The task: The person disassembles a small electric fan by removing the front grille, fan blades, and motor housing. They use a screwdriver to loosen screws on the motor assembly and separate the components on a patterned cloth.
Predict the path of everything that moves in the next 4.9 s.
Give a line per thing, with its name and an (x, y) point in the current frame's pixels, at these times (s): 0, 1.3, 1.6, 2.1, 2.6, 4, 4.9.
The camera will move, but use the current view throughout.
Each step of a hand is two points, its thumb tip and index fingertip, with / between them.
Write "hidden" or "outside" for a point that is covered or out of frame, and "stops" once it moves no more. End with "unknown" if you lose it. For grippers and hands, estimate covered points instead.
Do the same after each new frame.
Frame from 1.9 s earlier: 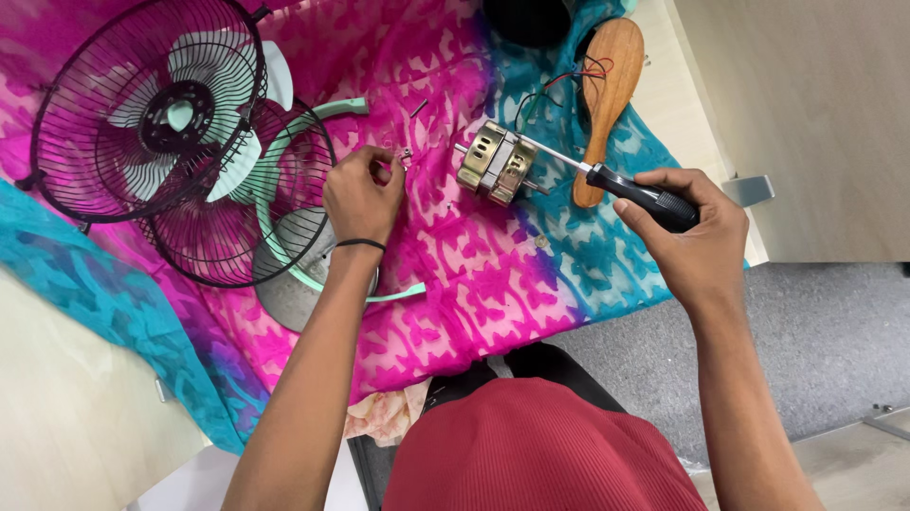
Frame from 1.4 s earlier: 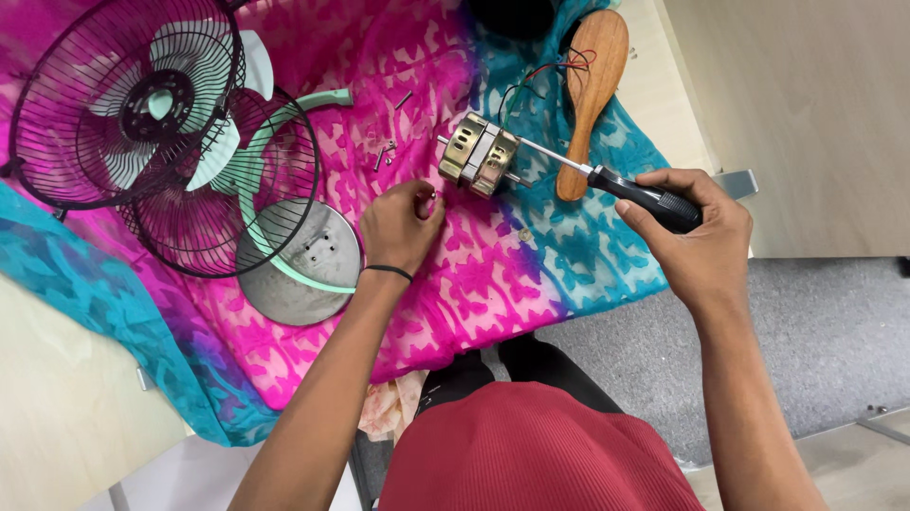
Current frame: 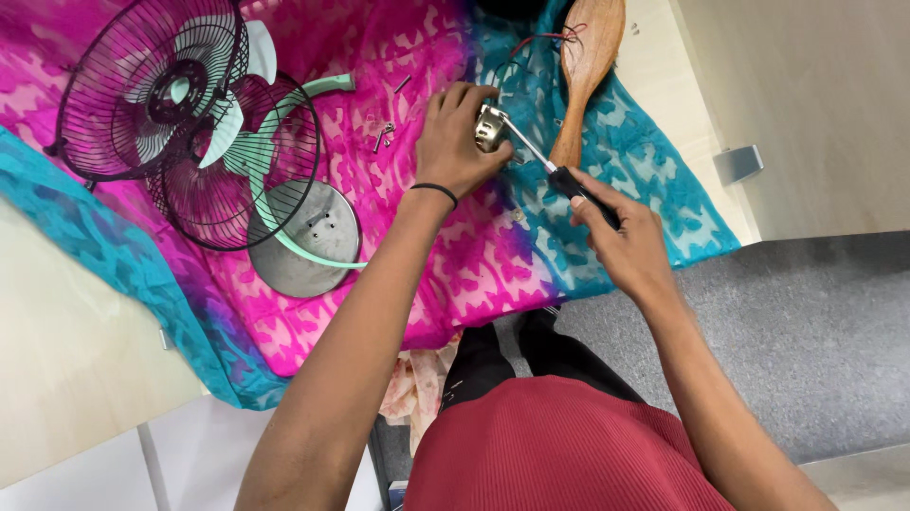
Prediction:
black-handled screwdriver: (562, 179) (564, 163) (560, 163) (555, 143) (559, 129) (555, 125) (562, 119)
left hand: (505, 143)/(490, 93) (497, 137)/(493, 102) (498, 142)/(471, 85) (496, 127)/(460, 89) (495, 126)/(466, 88) (491, 123)/(461, 85) (488, 121)/(459, 83)
right hand: (574, 201)/(571, 168) (570, 195)/(574, 153) (613, 161)/(586, 151) (615, 123)/(593, 151) (623, 117)/(609, 143) (618, 129)/(612, 129) (624, 109)/(607, 122)

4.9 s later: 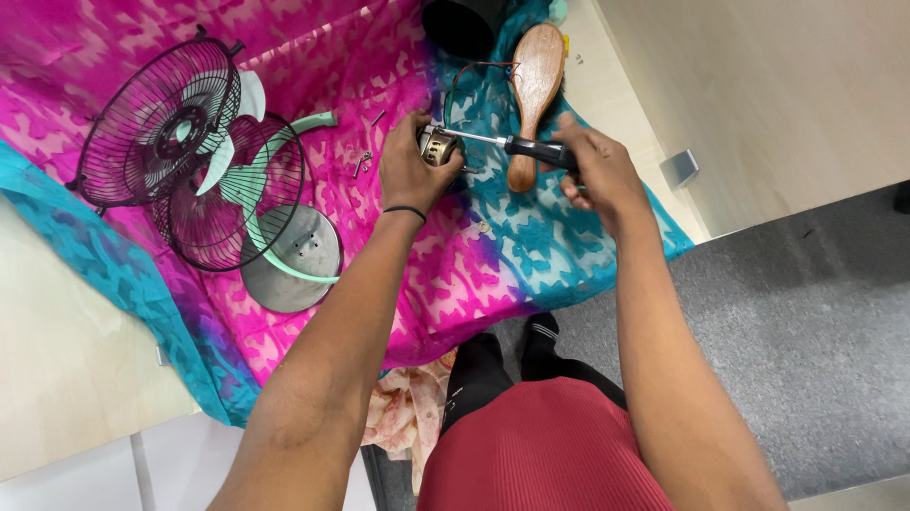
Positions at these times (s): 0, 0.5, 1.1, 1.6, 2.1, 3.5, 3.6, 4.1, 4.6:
right hand: (561, 131)/(553, 145) (554, 142)/(547, 160) (531, 170)/(543, 126) (540, 149)/(566, 111) (568, 134)/(559, 173) (563, 160)/(558, 128) (559, 162)/(560, 130) (569, 133)/(564, 126) (567, 131)/(556, 129)

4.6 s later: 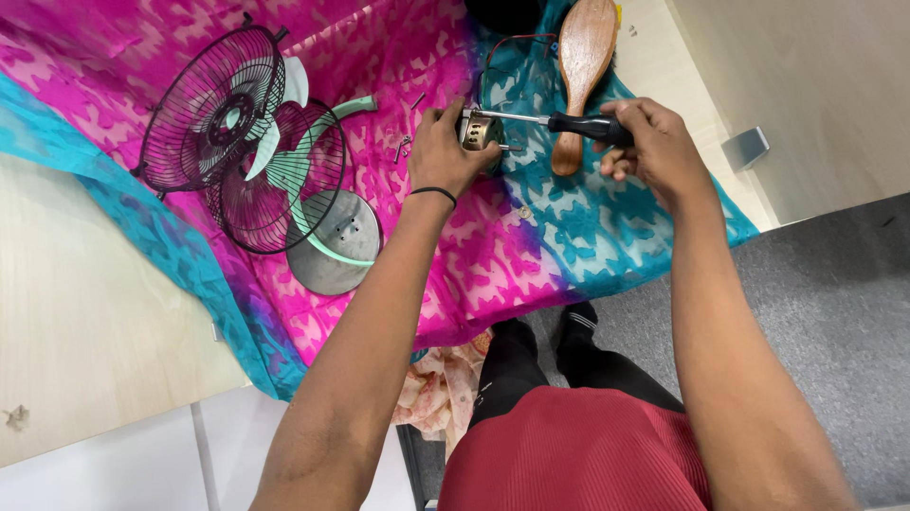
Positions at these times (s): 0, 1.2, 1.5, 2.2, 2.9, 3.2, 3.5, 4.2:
black-handled screwdriver: (559, 122) (562, 121) (566, 115) (564, 113) (655, 136) (603, 162) hidden hidden
left hand: (496, 149)/(458, 101) (498, 160)/(456, 102) (502, 160)/(463, 97) (502, 165)/(461, 95) (484, 131)/(459, 99) (468, 114)/(469, 111) (473, 108)/(467, 124) (480, 116)/(475, 129)
right hand: (612, 104)/(600, 103) (614, 118)/(605, 114) (585, 140)/(607, 95) (624, 84)/(620, 85) outside (509, 90)/(512, 71) (479, 132)/(494, 101) (483, 125)/(495, 103)

